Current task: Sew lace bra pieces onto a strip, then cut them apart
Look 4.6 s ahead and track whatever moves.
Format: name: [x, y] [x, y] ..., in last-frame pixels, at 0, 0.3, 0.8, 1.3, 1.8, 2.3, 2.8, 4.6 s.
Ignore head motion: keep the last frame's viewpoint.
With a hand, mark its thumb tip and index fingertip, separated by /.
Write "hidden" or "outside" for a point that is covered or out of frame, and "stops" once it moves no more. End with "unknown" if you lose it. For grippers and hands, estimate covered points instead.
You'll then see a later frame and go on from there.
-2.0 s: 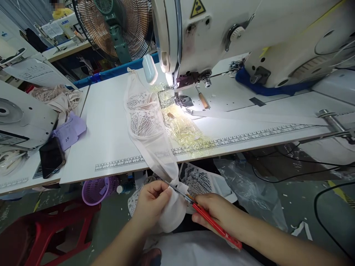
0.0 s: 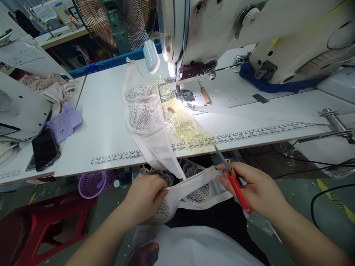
red and orange scissors: [232, 176] [187, 198] [201, 201] [220, 202] [232, 179] [243, 173] [236, 205] [254, 195]
pale pink lace bra piece: [169, 201] [174, 207] [166, 203] [183, 205] [207, 200] [208, 194] [193, 200] [182, 218]
left hand: [165, 189]/[165, 194] [173, 199]/[177, 202] [144, 195]/[148, 201] [171, 187]/[172, 189] [206, 195]/[211, 172] [213, 188]/[210, 196] [202, 185]/[194, 192] [91, 228]/[106, 215]
right hand: [216, 180]/[229, 187] [194, 203]/[200, 203] [203, 204]/[216, 204] [211, 207]/[216, 210] [209, 194]/[209, 183] [215, 179]/[216, 172] [251, 234]/[228, 212] [232, 199]/[243, 204]

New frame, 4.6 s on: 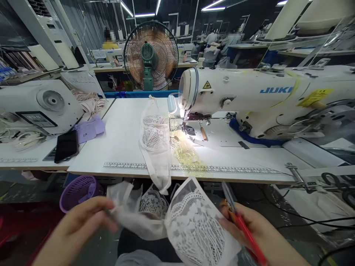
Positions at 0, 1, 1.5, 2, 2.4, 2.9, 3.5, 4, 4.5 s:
red and orange scissors: [236, 217] [221, 203] [213, 196] [182, 219] [183, 234] [170, 200] [168, 187] [165, 187] [167, 191]
pale pink lace bra piece: [155, 140] [172, 183] [162, 202] [153, 208] [163, 241] [147, 224] [159, 218] [158, 219] [162, 221]
left hand: [107, 211]/[114, 208] [158, 187]/[164, 170] unknown

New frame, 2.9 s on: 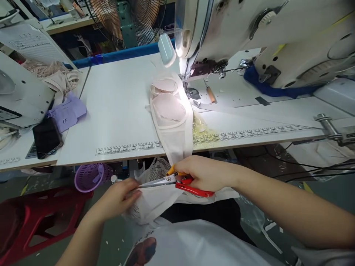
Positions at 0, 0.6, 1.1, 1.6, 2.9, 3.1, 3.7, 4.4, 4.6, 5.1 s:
red and orange scissors: [176, 180] [173, 169] [169, 170] [172, 173] [203, 188] [202, 187] [207, 187] [207, 192] [215, 202] [237, 176]
pale pink lace bra piece: [155, 201] [169, 198] [172, 199] [175, 199] [181, 198] [183, 196] [178, 190] [170, 197] [177, 199] [208, 198]
left hand: [141, 192]/[143, 194] [169, 185]/[163, 187] [171, 182]/[169, 182] [174, 180]/[171, 188] [181, 190]/[183, 177] [182, 191]/[185, 183] [165, 188]/[168, 192] [145, 186]/[152, 191] [159, 181]/[163, 184] [204, 187]/[210, 181]
right hand: [186, 183]/[191, 181] [180, 178]/[186, 171] [180, 176]/[185, 171] [181, 180]/[184, 176] [191, 189]/[195, 188] [194, 189]/[199, 190] [204, 186]/[201, 183] [198, 193]/[211, 195] [202, 201]/[211, 206] [212, 185]/[217, 183]

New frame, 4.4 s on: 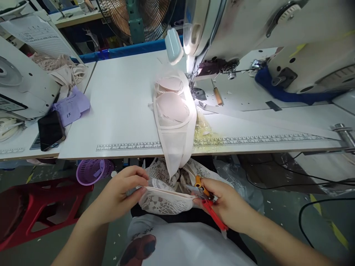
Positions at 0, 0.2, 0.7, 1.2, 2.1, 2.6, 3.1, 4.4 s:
red and orange scissors: [206, 198] [214, 209] [239, 185] [248, 199] [229, 203] [229, 203] [248, 200] [282, 190]
pale pink lace bra piece: [166, 201] [177, 202] [207, 204] [206, 204] [200, 209] [201, 209] [198, 210] [190, 213]
left hand: [142, 186]/[149, 191] [157, 182]/[161, 186] [203, 193]/[210, 187] [208, 186]/[205, 203] [202, 183]/[192, 190] [201, 183]/[192, 189] [194, 180]/[183, 192] [99, 208]/[117, 196]
right hand: [196, 198]/[210, 202] [200, 206]/[209, 212] [212, 192]/[218, 190] [216, 185]/[223, 188] [243, 229]/[228, 215] [229, 219]/[233, 213] [234, 215]/[226, 201] [250, 184]/[248, 185]

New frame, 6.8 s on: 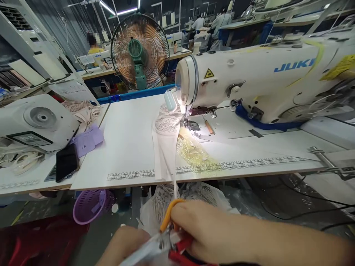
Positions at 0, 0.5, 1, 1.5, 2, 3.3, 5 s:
red and orange scissors: [166, 242] [165, 261] [171, 206] [169, 189] [166, 192] [192, 222] hidden
pale pink lace bra piece: [158, 251] [127, 265] [164, 240] [169, 232] [169, 232] [165, 232] [184, 222]
left hand: [149, 246]/[143, 247] [118, 243]/[115, 260] [156, 222]/[162, 214] [170, 206]/[170, 213] [172, 205]/[175, 205] [162, 199]/[160, 210] [176, 218]/[178, 224]
right hand: [189, 240]/[181, 237] [190, 244]/[183, 245] [186, 213]/[187, 208] [182, 197]/[186, 193] [179, 198]/[183, 194] [190, 238]/[203, 233] unknown

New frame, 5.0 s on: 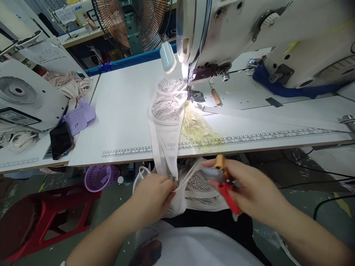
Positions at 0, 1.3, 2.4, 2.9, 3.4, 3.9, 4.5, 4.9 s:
red and orange scissors: hidden [230, 215] [252, 198] [244, 188] [233, 191] [207, 195] [211, 204] [212, 195]
pale pink lace bra piece: [179, 195] [188, 207] [214, 206] [214, 205] [195, 197] [179, 194] [180, 196] [175, 195]
left hand: [170, 191]/[172, 196] [175, 191]/[178, 192] [211, 191]/[213, 203] [213, 192]/[211, 205] [196, 177]/[196, 187] [164, 173]/[164, 173] [155, 196]/[167, 195] [149, 193]/[161, 193]

